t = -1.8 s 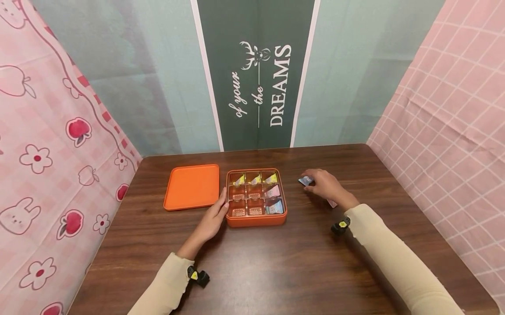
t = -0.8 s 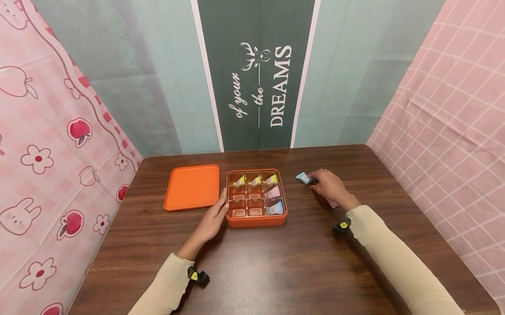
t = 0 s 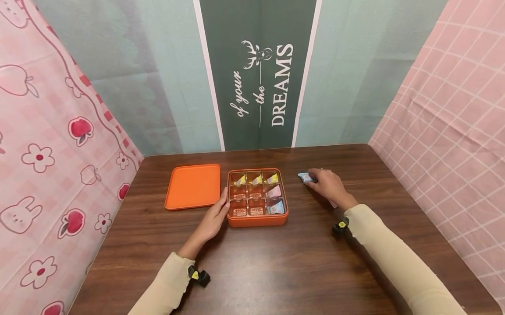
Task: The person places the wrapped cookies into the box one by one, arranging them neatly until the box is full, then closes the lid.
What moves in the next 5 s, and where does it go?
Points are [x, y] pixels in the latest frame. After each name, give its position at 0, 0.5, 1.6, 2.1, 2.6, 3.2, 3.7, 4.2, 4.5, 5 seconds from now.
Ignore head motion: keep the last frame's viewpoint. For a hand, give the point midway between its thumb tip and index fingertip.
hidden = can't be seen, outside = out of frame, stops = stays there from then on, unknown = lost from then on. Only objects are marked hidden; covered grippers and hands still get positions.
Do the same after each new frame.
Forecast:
blue wrapped cookie: [305, 177] [304, 178] [305, 179] [304, 180] [303, 180] [302, 181] [298, 183] [295, 186] [292, 188] [288, 189]
right hand: [313, 178] [310, 181] [315, 181] [315, 180] [315, 181] [313, 182] [309, 185] [305, 188] [303, 190] [299, 192]

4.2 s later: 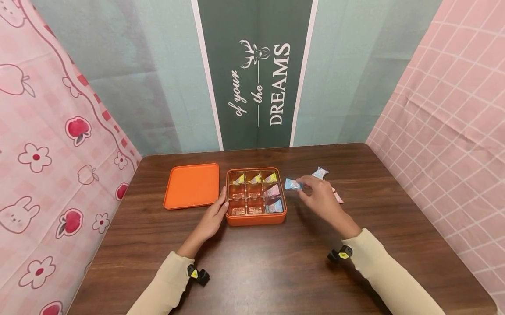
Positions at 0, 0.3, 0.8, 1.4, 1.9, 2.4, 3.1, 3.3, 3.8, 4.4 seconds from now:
blue wrapped cookie: [293, 185] [290, 186] [286, 188] [279, 191] [272, 193] [265, 196] [259, 202] [257, 203] [256, 207] [255, 208]
right hand: [303, 187] [301, 189] [297, 191] [290, 193] [282, 196] [274, 198] [267, 204] [266, 205] [263, 208] [260, 209]

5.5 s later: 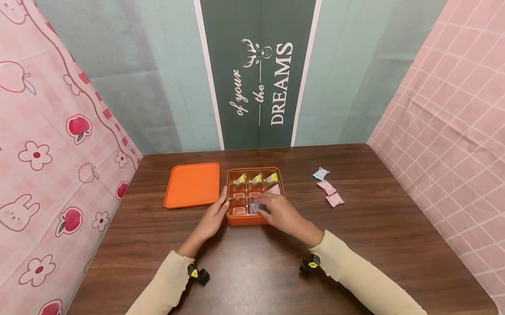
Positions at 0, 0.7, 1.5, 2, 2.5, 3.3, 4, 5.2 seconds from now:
right hand: [259, 208] [261, 208] [275, 201] [285, 202] [298, 201] [318, 201] [335, 202] [343, 206]

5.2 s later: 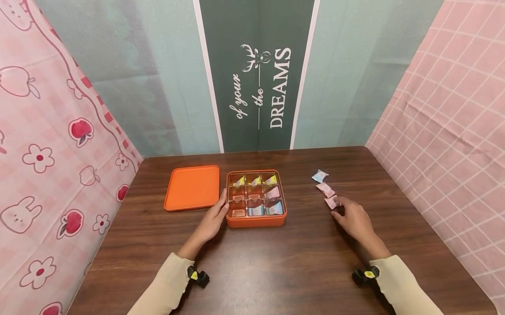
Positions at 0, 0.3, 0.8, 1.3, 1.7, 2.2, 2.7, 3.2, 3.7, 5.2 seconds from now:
pink wrapped cookie: [333, 202] [332, 203] [331, 202] [328, 203] [326, 204] [323, 201] [317, 199] [310, 198] [305, 196] [287, 191]
right hand: [341, 207] [342, 207] [338, 205] [339, 208] [337, 208] [334, 204] [327, 202] [321, 201] [314, 199] [295, 194]

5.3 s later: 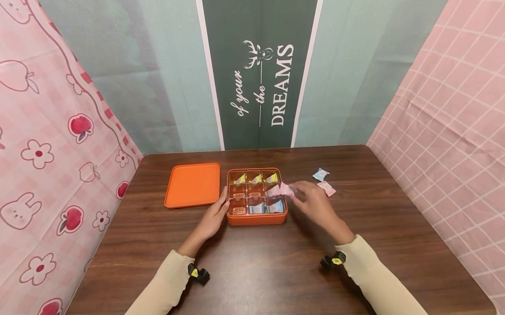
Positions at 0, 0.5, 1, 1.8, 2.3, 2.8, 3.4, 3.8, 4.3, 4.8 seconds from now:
pink wrapped cookie: [287, 190] [283, 189] [276, 187] [264, 186] [259, 188] [257, 189] stops
right hand: [296, 193] [291, 191] [284, 189] [272, 188] [266, 190] [264, 191] [261, 191] stops

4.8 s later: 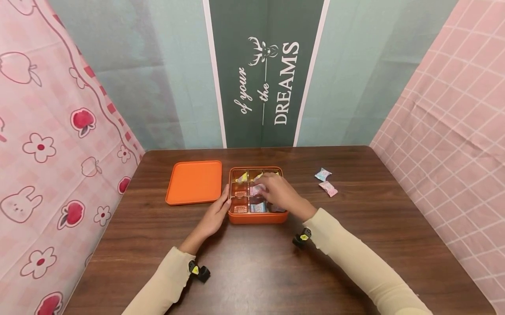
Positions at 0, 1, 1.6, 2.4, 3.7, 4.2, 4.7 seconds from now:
right hand: [261, 188] [261, 189] [269, 185] [293, 181] [322, 188] [330, 190] [333, 190]

